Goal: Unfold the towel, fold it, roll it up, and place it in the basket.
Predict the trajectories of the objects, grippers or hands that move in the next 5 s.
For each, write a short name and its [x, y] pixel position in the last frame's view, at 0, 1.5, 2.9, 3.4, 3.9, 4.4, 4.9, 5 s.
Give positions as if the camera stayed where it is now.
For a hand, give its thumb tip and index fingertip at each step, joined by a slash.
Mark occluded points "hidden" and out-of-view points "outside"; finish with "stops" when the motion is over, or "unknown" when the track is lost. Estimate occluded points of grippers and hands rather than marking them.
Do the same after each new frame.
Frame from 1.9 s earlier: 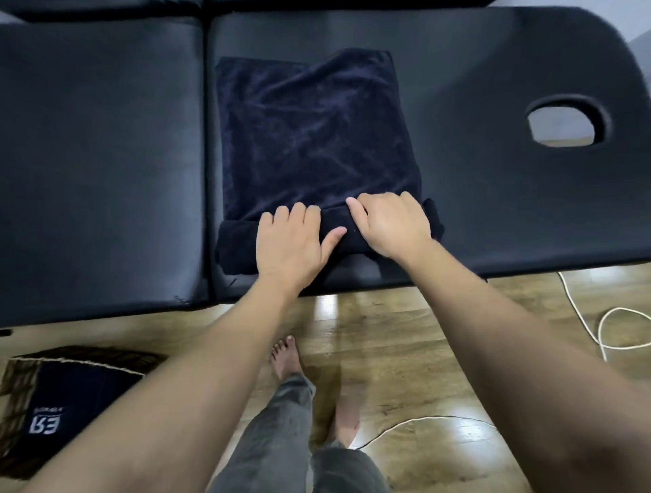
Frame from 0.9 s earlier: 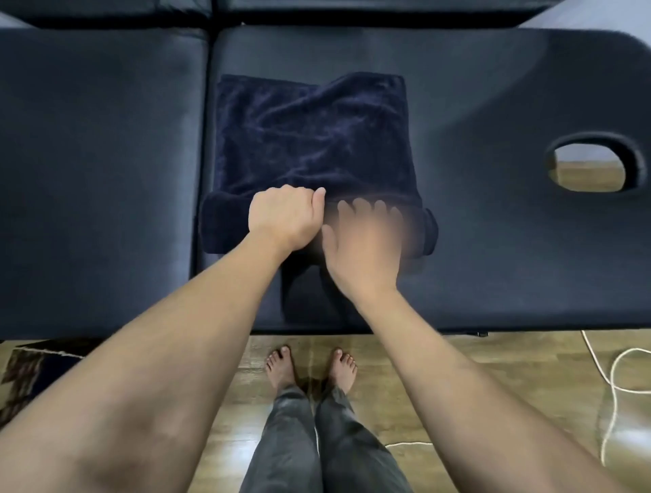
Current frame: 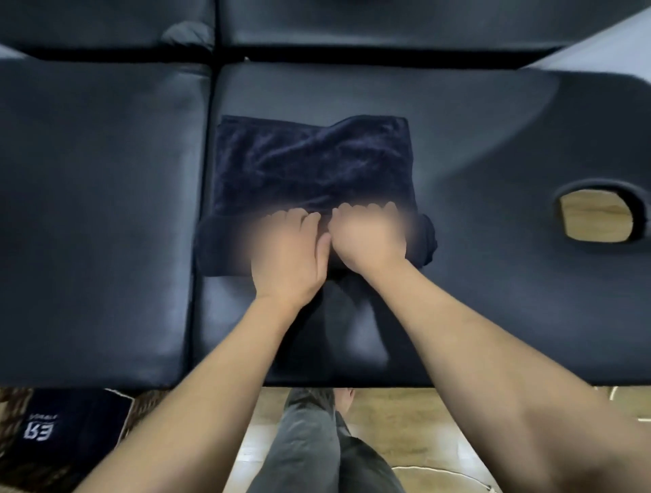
dark navy towel: [315, 195] [315, 151] [310, 124] [304, 138] [319, 184] [306, 233] [152, 306] [108, 361]
left hand: [318, 235]/[306, 227] [295, 135]/[289, 162] [296, 106]/[294, 104] [286, 110]/[280, 97] [295, 137]/[278, 160] [271, 180]/[290, 207] [40, 281]/[111, 280] [13, 354]/[60, 344]
right hand: [337, 209]/[348, 228] [321, 166]/[334, 167] [319, 92]/[331, 114] [309, 102]/[328, 136] [339, 147]/[346, 172] [280, 184]/[289, 211] [63, 263]/[126, 263] outside/[75, 324]

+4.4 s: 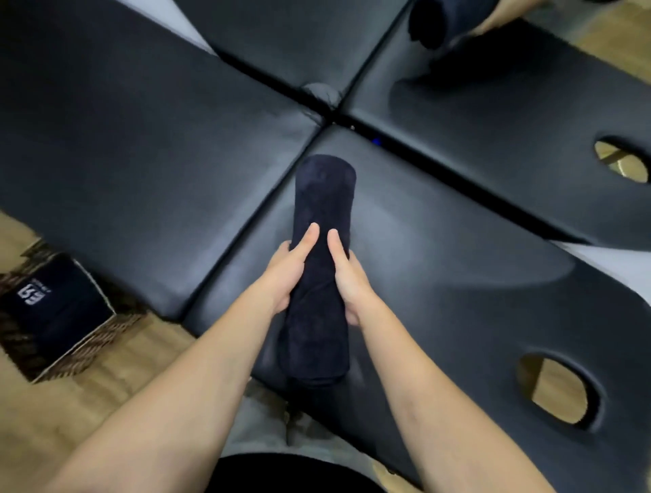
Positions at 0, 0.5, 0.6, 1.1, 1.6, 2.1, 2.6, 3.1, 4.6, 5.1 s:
dark navy towel: [320, 269] [204, 260] [160, 278] outside outside outside outside outside [48, 332] [90, 328]
left hand: [318, 224]/[320, 245] [167, 215]/[190, 231] [127, 245]/[141, 252] outside outside outside outside outside [43, 348]/[37, 332] [90, 343]/[82, 328]
right hand: [322, 230]/[318, 247] [184, 213]/[203, 225] [127, 231]/[152, 244] outside/[13, 309] outside outside outside outside [51, 341]/[47, 325] [83, 336]/[86, 322]

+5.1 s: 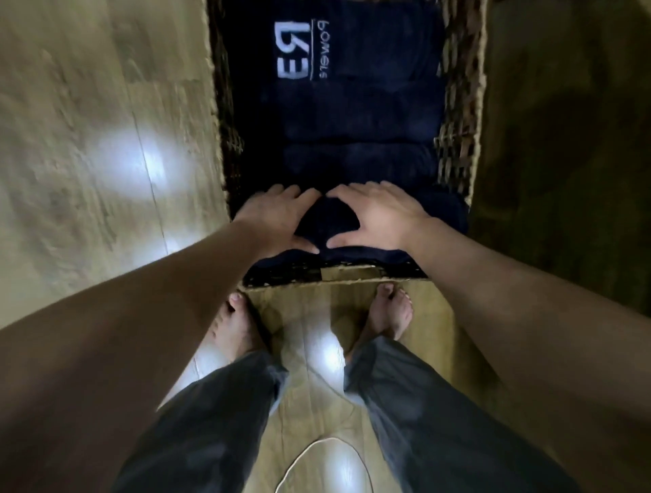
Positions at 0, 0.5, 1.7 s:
dark navy towel: [336, 222] [340, 234] [325, 259]
left hand: [317, 252]/[314, 196] [311, 251]/[310, 197] [293, 265]/[281, 216]
right hand: [327, 240]/[331, 196] [376, 204]/[392, 216] [365, 254]/[380, 224]

